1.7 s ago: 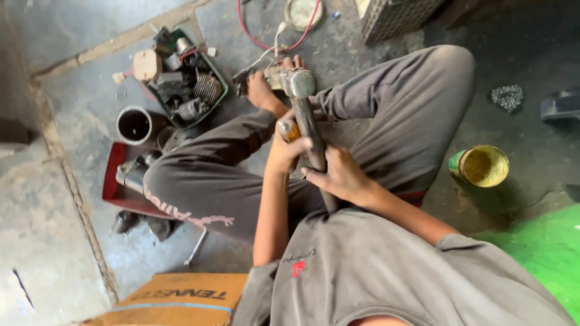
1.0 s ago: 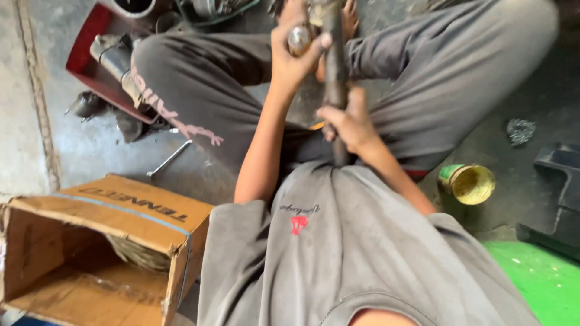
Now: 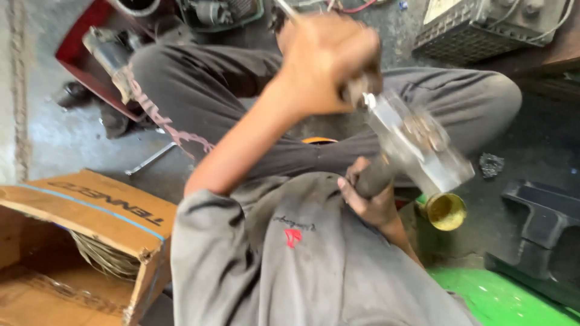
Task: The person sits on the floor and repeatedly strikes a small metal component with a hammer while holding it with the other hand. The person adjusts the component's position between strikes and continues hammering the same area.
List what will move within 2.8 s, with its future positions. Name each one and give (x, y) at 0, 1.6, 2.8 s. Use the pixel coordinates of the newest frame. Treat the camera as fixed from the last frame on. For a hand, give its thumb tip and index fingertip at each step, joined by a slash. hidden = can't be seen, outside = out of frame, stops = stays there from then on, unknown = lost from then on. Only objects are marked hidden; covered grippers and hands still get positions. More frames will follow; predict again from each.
hammer with dark handle: (399, 154) (315, 115) (304, 96)
orange-handled screwdriver: (326, 54) (284, 83) (271, 79)
left hand: (341, 65)/(351, 24) (280, 67)/(295, 58) (289, 80)/(288, 44)
right hand: (345, 182)/(360, 184) (293, 73)/(305, 28) (342, 125)/(358, 83)

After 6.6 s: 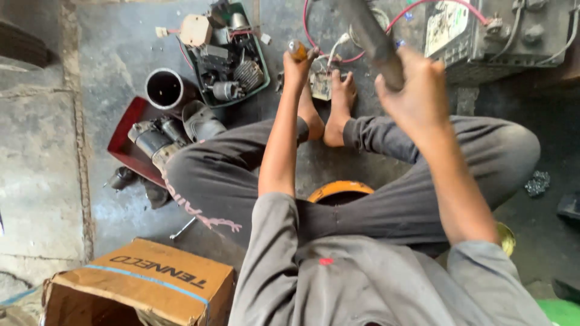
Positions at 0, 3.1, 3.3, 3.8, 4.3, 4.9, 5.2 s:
hammer with dark handle: (370, 32) (373, 101) (359, 104) (352, 113) (348, 117) (351, 114) (352, 110)
orange-handled screwdriver: (298, 53) (316, 51) (313, 48) (297, 43) (286, 54) (304, 47) (300, 50)
left hand: (325, 39)/(312, 44) (332, 43)/(320, 45) (328, 42)/(319, 38) (308, 41)/(305, 39) (293, 41)/(287, 45) (318, 42)/(314, 43) (316, 47)/(311, 48)
right hand: (378, 81)/(385, 64) (356, 127)/(366, 125) (347, 132)/(356, 130) (340, 132)/(346, 135) (335, 134)/(344, 134) (337, 125)/(341, 128) (338, 118)/(344, 124)

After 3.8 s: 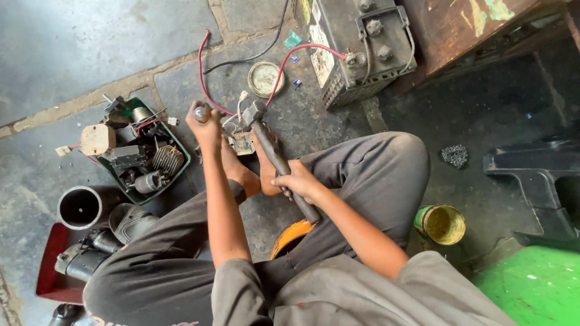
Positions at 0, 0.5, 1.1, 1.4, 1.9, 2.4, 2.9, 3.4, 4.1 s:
hammer with dark handle: (276, 158) (274, 163) (277, 159) (278, 154) (288, 148) (283, 149) stops
orange-handled screwdriver: (204, 115) (198, 128) (211, 117) (208, 121) (203, 136) (198, 136) (197, 135) (206, 129) (208, 128)
left hand: (214, 109)/(210, 110) (200, 115)/(195, 120) (222, 109)/(218, 111) (222, 113)/(217, 116) (216, 123)/(211, 126) (208, 124)/(203, 127) (207, 122)/(202, 127) (220, 118)/(215, 122) (222, 118)/(216, 122)
right hand: (273, 180)/(280, 180) (268, 183)/(277, 180) (268, 173)/(273, 174) (268, 167)/(276, 169) (271, 151)/(280, 154) (269, 155)/(276, 158) stops

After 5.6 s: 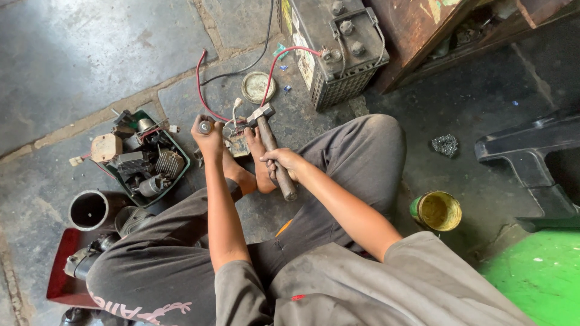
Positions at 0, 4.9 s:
right hand: (260, 155)/(265, 157) (276, 174)/(282, 165)

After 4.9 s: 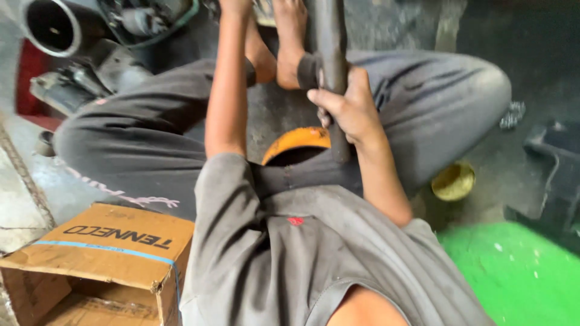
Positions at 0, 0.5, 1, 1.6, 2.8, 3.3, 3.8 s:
hammer with dark handle: (332, 50) (317, 32) (317, 21) (309, 12) (310, 46) (307, 41) (285, 9)
right hand: (312, 94)/(324, 83) (304, 75)/(312, 70) (301, 53)/(309, 52) (298, 47)/(306, 44) (293, 68)/(301, 72) (291, 69)/(298, 69) (276, 41)/(287, 9)

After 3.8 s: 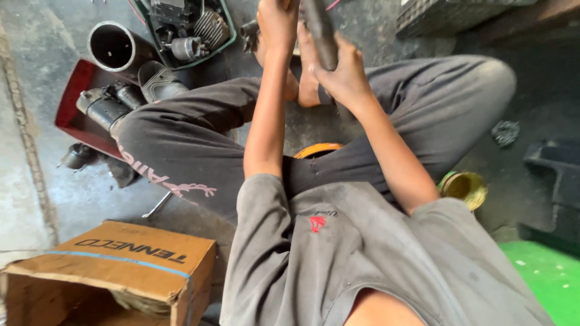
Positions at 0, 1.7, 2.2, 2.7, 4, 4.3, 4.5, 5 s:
hammer with dark handle: (319, 32) (366, 46) (351, 55) (354, 18) (319, 16) (339, 14) (335, 50) (374, 54)
orange-handled screwdriver: hidden hidden hidden (295, 5) (269, 15) (265, 3) outside outside
right hand: (310, 56)/(320, 32) (341, 64)/(356, 60) (331, 75)/(345, 67) (326, 40)/(341, 48) (328, 44)/(333, 29) (328, 31)/(327, 17) (322, 77)/(328, 71) (355, 74)/(369, 77)

